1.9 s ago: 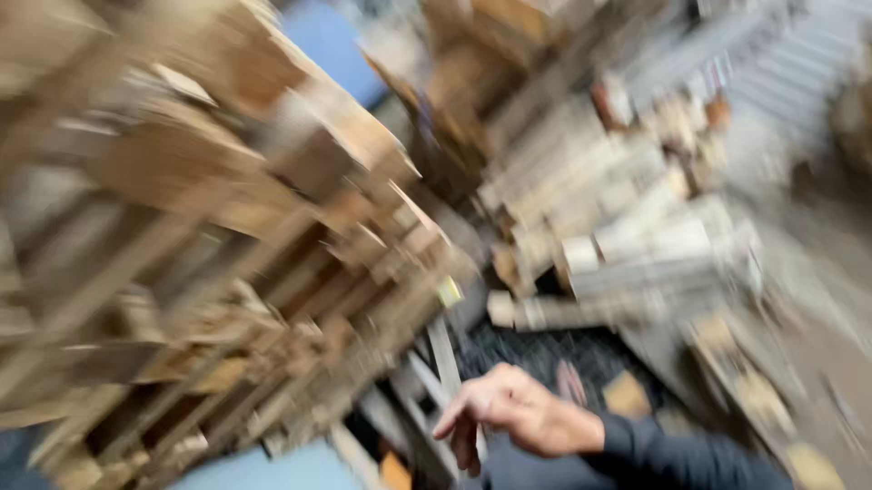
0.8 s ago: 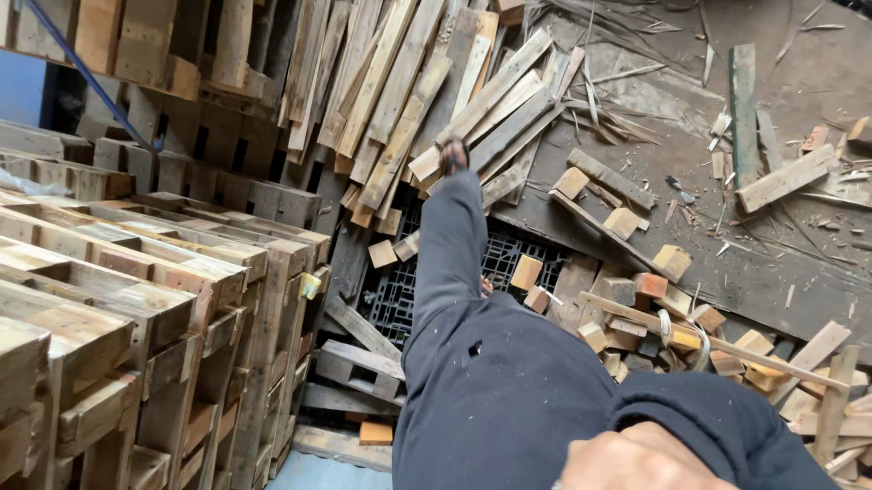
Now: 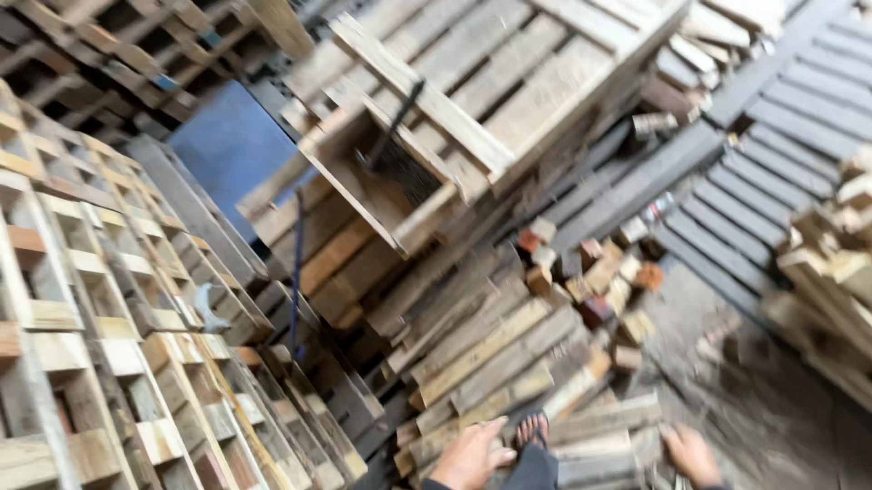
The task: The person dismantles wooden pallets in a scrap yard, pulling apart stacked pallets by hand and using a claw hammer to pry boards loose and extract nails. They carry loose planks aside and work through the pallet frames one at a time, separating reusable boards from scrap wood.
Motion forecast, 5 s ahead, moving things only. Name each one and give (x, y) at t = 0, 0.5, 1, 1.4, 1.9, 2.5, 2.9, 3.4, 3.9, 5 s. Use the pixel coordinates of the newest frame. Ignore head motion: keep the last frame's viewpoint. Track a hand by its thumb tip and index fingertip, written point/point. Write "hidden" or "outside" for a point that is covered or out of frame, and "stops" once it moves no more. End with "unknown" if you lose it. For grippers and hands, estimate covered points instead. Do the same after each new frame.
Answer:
grey-brown plank with blocks: hidden hidden hidden hidden hidden hidden hidden (834, 234) (834, 234) outside
left hand: (511, 456)/(503, 419) (620, 325)/(608, 304) (598, 283)/(591, 300) (657, 251)/(646, 259) (664, 107)/(654, 108) (665, 130)/(662, 139) (739, 53)/(723, 62) (803, 122)/(791, 131) (789, 193)/(783, 189) outside
right hand: (644, 411)/(650, 427) (648, 314)/(645, 331) (823, 229)/(816, 245) (839, 184)/(829, 198) (807, 148)/(793, 162) (832, 146)/(818, 153) (853, 175)/(834, 178) (802, 212)/(787, 215) (788, 193)/(782, 200) (799, 204)/(792, 210)

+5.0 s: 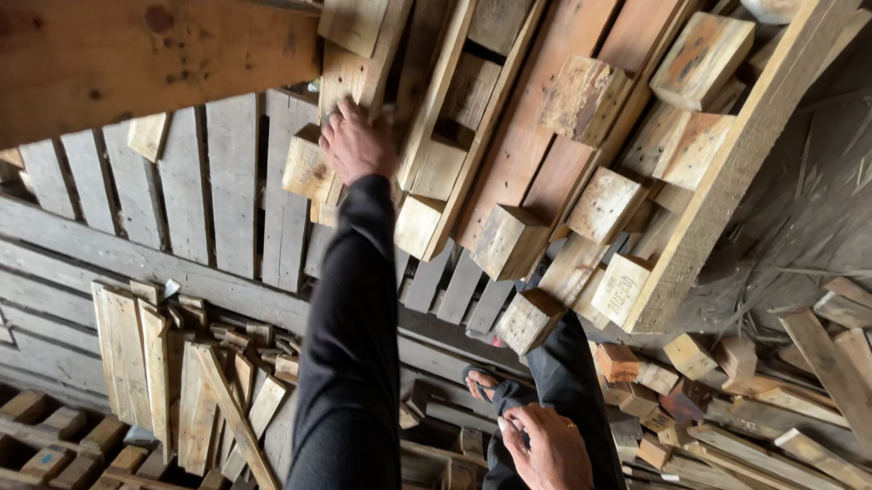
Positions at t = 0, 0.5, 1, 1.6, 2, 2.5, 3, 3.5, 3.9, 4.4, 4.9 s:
grey-brown plank with blocks: (361, 75) (365, 116) (385, 178) (399, 357) outside outside outside outside stops
yellowish plank with blocks: (736, 170) (736, 170) (723, 178) (683, 385) outside outside outside outside stops
pale streaked plank with blocks: hidden hidden hidden hidden hidden hidden hidden hidden (632, 332) (632, 332) (648, 272)
left hand: (396, 84)/(338, 73) (382, 132)/(353, 144) (361, 209)/(401, 197) (423, 484)/(443, 454) outside outside outside outside outside outside/(643, 467) (554, 369)/(527, 338)
right hand: (499, 420)/(504, 406) (504, 428)/(510, 425) (693, 187)/(697, 189) (657, 414)/(670, 376) outside outside outside outside outside (591, 386)/(590, 388) (601, 265)/(610, 259)

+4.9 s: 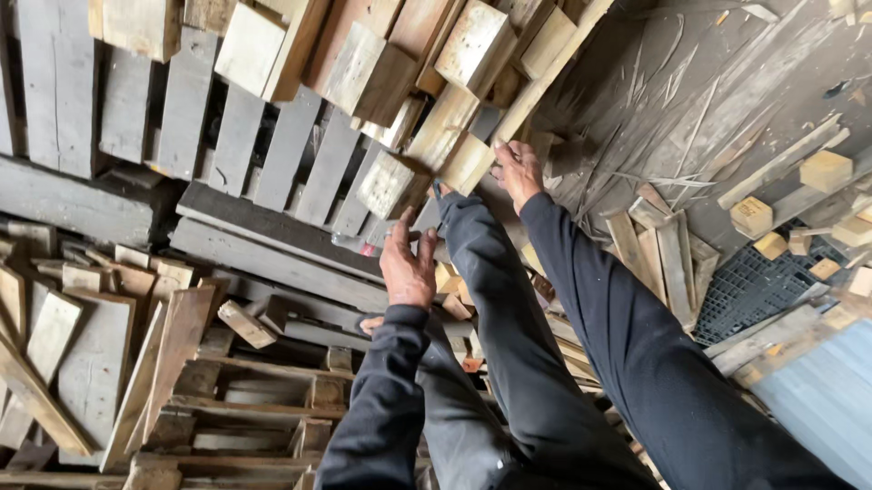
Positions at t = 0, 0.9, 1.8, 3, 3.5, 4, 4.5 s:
pale streaked plank with blocks: (538, 84) (618, 171) outside outside outside outside outside
left hand: (439, 213)/(412, 184) (452, 282)/(436, 244) outside outside outside outside outside
right hand: (488, 126)/(495, 128) (615, 222)/(577, 214) outside outside outside outside outside

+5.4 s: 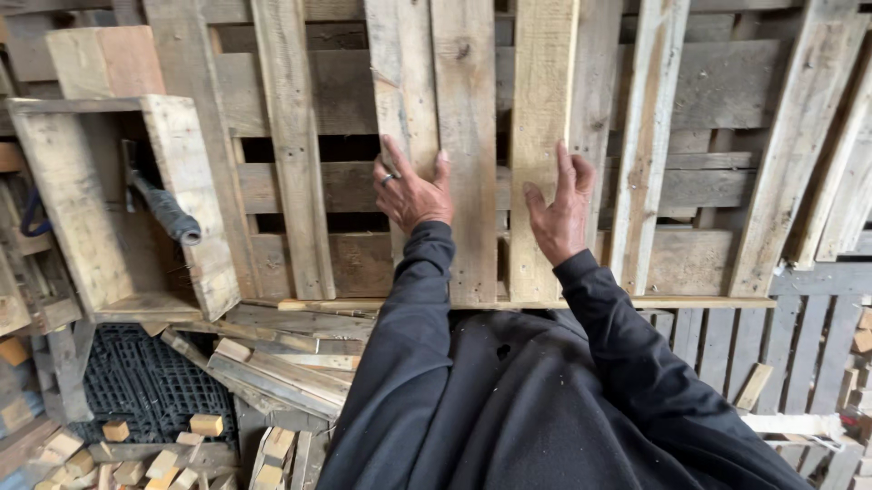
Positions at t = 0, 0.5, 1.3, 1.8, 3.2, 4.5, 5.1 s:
grey-brown plank with blocks: (467, 122) (466, 121) (591, 140) (819, 206) (869, 177) (790, 191) outside
pale streaked plank with blocks: (406, 116) (404, 102) (412, 96) (409, 124) stops
left hand: (444, 146)/(376, 127) (442, 146)/(377, 123) (425, 144)/(376, 126) (765, 179)/(848, 131) (784, 182)/(729, 142) (697, 211)/(665, 202) (756, 139)/(714, 134)
right hand: (522, 184)/(554, 137) (466, 200)/(491, 189) (595, 202)/(580, 181) (830, 277)/(836, 238) (757, 273)/(770, 250) (693, 332)/(699, 321) (764, 271)/(773, 254)

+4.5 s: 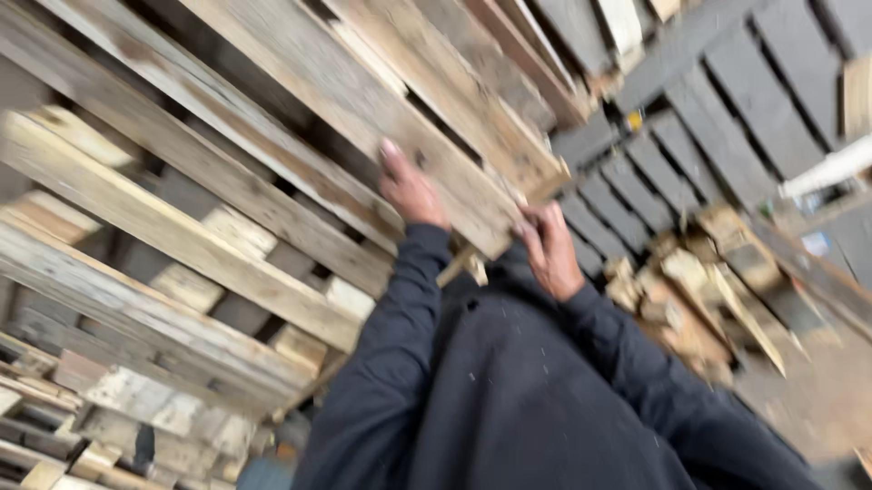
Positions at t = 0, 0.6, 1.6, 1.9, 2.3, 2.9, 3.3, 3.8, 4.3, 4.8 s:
grey-brown plank with blocks: (361, 109) (288, 41) (247, 147) stops
yellowish plank with blocks: (184, 231) (184, 231) (184, 231) (192, 236) (185, 263) (154, 268) (168, 252) (219, 220) (214, 218) (198, 214)
pale streaked plank with blocks: (143, 306) (143, 306) (149, 307) (156, 305) (148, 312) (128, 301) (128, 309) (146, 323) outside (122, 317)
left hand: (386, 143)/(388, 133) (317, 63)/(323, 61) (168, 306)/(141, 312) (160, 300)/(144, 287) (163, 306)/(143, 298) (160, 293)/(151, 298) (136, 316)/(160, 297) (135, 319)/(165, 306) (7, 469)/outside (127, 259)/(96, 246)
right hand: (521, 224)/(523, 207) (465, 165)/(467, 132) (277, 235)/(268, 187) (163, 274)/(178, 213) (170, 297)/(166, 248) (139, 308)/(153, 258) (164, 301)/(170, 250) (215, 268)/(236, 215) (218, 264)/(233, 224) (200, 272)/(229, 225)

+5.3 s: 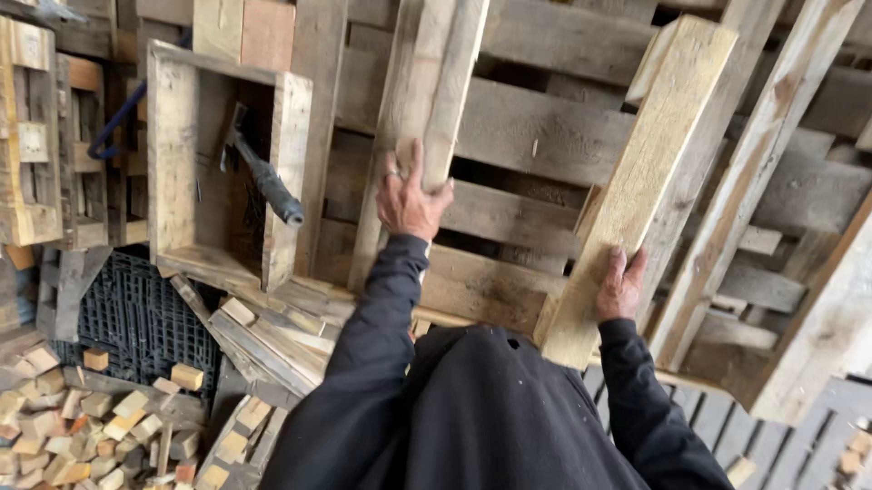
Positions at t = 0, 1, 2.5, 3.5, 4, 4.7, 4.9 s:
yellowish plank with blocks: (640, 191) (623, 177) (458, 158) (419, 115) (441, 115) (444, 161) (444, 161)
pale streaked plank with blocks: (429, 116) (488, 131) (302, 189) (255, 209) (292, 207) (541, 196) (605, 192)
left hand: (455, 179)/(417, 130) (497, 225)/(482, 195) (315, 204)/(255, 132) (288, 281)/(233, 224) (333, 279)/(261, 231) (563, 231)/(516, 168) (636, 236)/(575, 172)
right hand: (620, 232)/(644, 223) (622, 211)/(635, 205) (466, 196)/(480, 178) (430, 206)/(454, 171) (476, 181)/(436, 174) (578, 240)/(572, 219) (617, 275)/(615, 254)

